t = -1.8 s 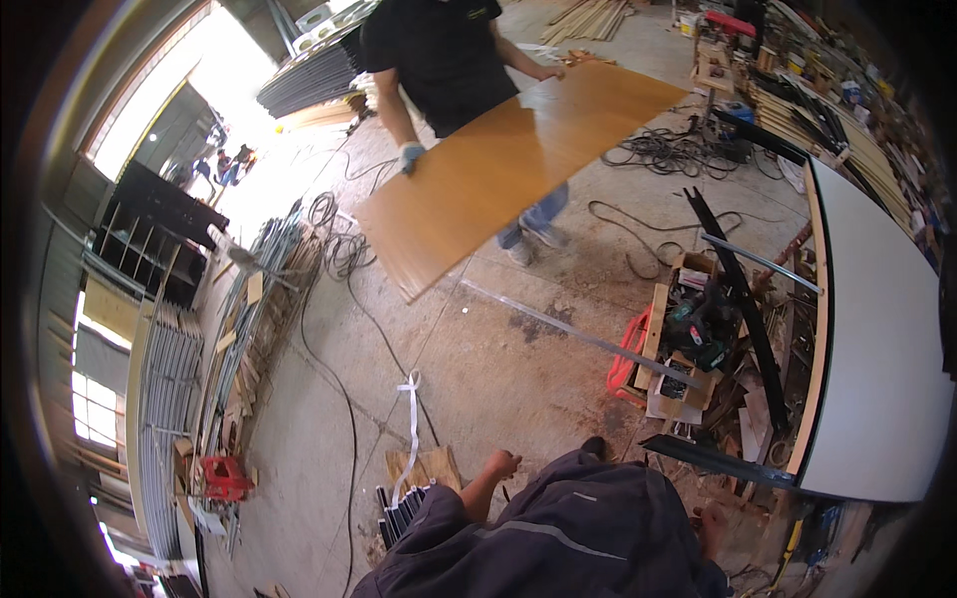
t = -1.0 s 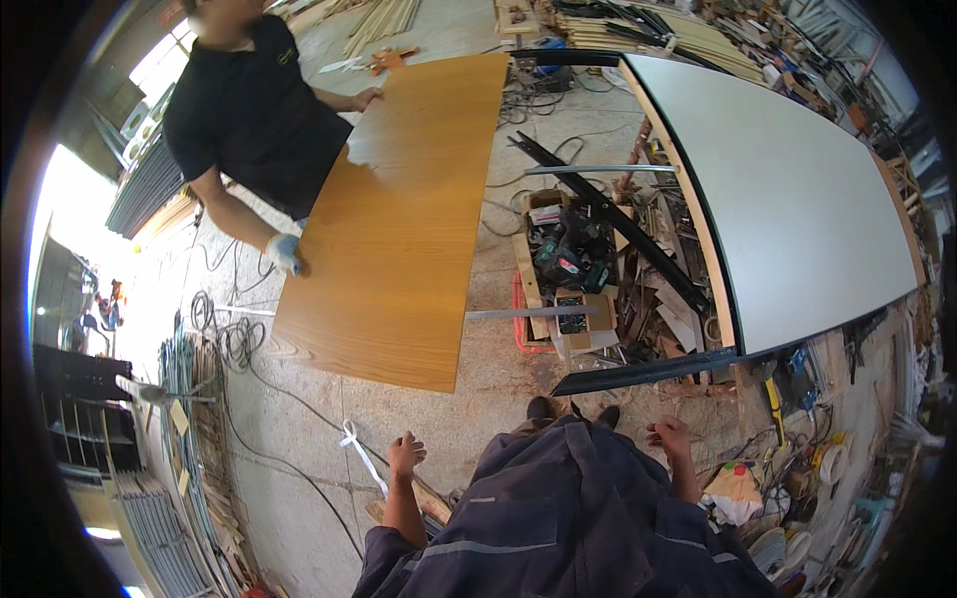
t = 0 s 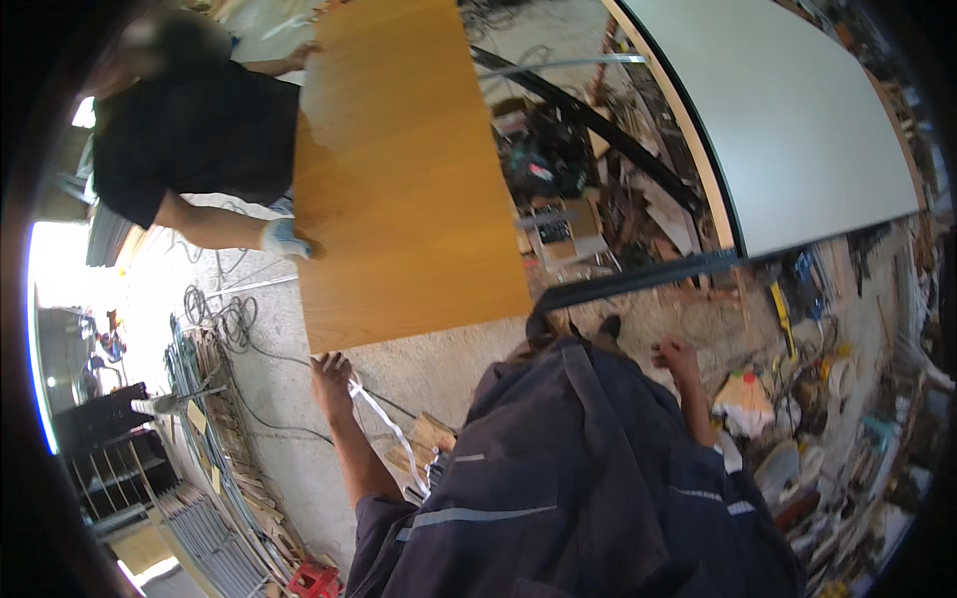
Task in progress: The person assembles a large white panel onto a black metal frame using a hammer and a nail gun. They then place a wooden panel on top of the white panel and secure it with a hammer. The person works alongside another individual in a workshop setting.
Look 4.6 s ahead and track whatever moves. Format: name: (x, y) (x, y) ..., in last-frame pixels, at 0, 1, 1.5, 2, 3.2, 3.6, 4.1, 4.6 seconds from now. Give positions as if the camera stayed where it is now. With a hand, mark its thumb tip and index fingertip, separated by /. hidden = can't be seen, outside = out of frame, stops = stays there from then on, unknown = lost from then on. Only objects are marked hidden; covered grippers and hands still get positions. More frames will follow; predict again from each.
wooden panel: (401, 172) (402, 189) (401, 191) (405, 201) (418, 179) (442, 174) (530, 155) (542, 160)
left hand: (310, 358)/(327, 350) (301, 313)/(314, 310) (305, 314)/(314, 309) (303, 319)/(312, 313) (318, 283)/(334, 280) (349, 250)/(355, 250) (453, 207)/(449, 211) (460, 210)/(453, 217)
right hand: (664, 342)/(658, 340) (659, 347)/(655, 343) (660, 347)/(658, 341) (660, 354)/(656, 352) (751, 277)/(729, 270) (703, 270)/(693, 265) (664, 276)/(662, 259) (667, 278)/(660, 276)

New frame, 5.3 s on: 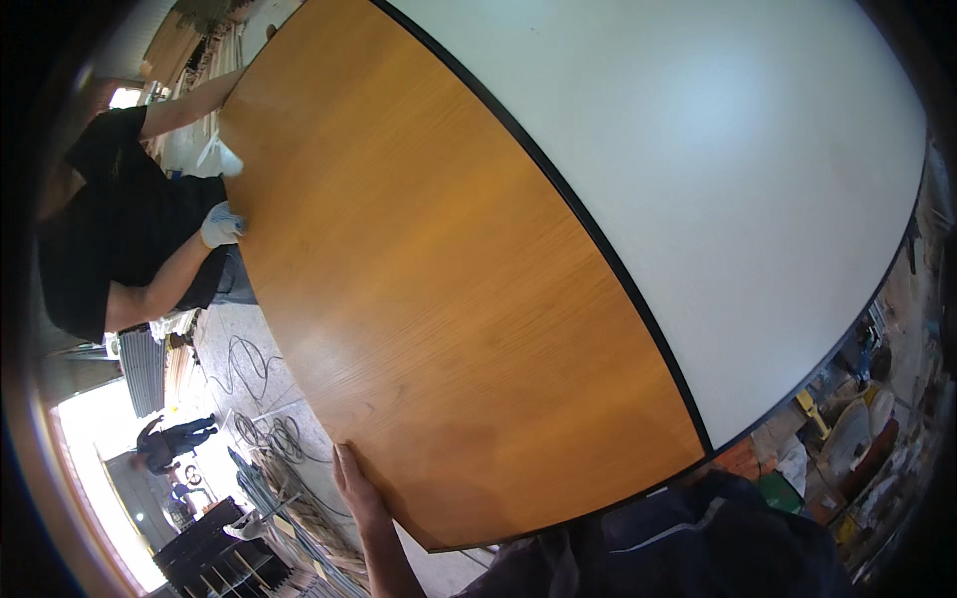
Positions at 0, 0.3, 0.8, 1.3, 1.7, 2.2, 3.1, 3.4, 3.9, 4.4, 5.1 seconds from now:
wooden panel: (441, 284) (449, 288) (445, 277) (449, 270) (454, 286) (521, 296) (472, 264) (465, 262) (473, 147) stops
yellow-handled rubber mallet: (810, 408) (810, 408) (810, 408) (810, 408) (810, 408) (810, 408) (810, 408) (798, 397) outside outside (266, 487)
left hand: (337, 447)/(351, 430) (336, 437)/(349, 422) (357, 429)/(363, 421) (344, 423)/(358, 401) (323, 420)/(350, 389) (333, 425)/(373, 388) (384, 465)/(405, 437) (379, 466)/(400, 436) (401, 452)/(437, 441) (411, 471)/(412, 471) (381, 454)/(392, 452)
right hand: (649, 362)/(641, 354) (654, 361)/(643, 351) (761, 423)/(752, 409) (539, 362)/(578, 386) (696, 396)/(676, 420) (811, 417)/(789, 421) (797, 400)/(820, 376) (790, 396)/(805, 374) (621, 591)/(637, 571) (457, 592)/(460, 564) (328, 483)/(325, 445)

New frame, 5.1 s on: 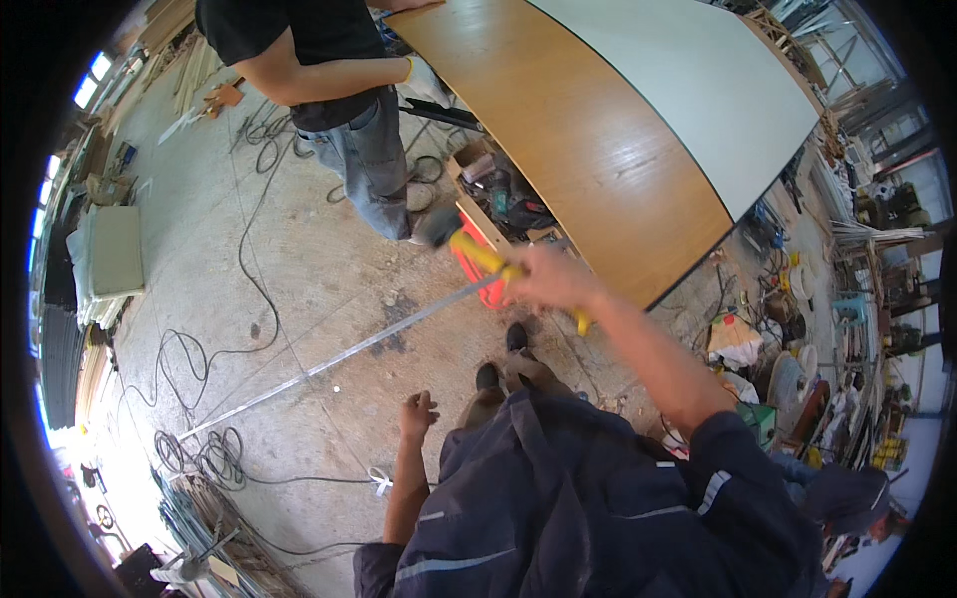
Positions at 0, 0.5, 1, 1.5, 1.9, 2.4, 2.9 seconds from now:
yellow-handled rubber mallet: (481, 256) (466, 134) (412, 121) (403, 59) (391, 69) (428, 88) (790, 295)
left hand: (424, 392)/(428, 397) (433, 460)/(437, 467) (419, 414)/(419, 421) (361, 367)/(369, 373) (354, 360)/(362, 368) (373, 325)/(376, 337) (416, 321)/(413, 331)
right hand: (515, 285)/(501, 258) (485, 182)/(477, 146) (431, 155)/(422, 128) (412, 94)/(412, 84) (416, 98)/(412, 85) (455, 141)/(452, 113) (736, 335)/(739, 327)

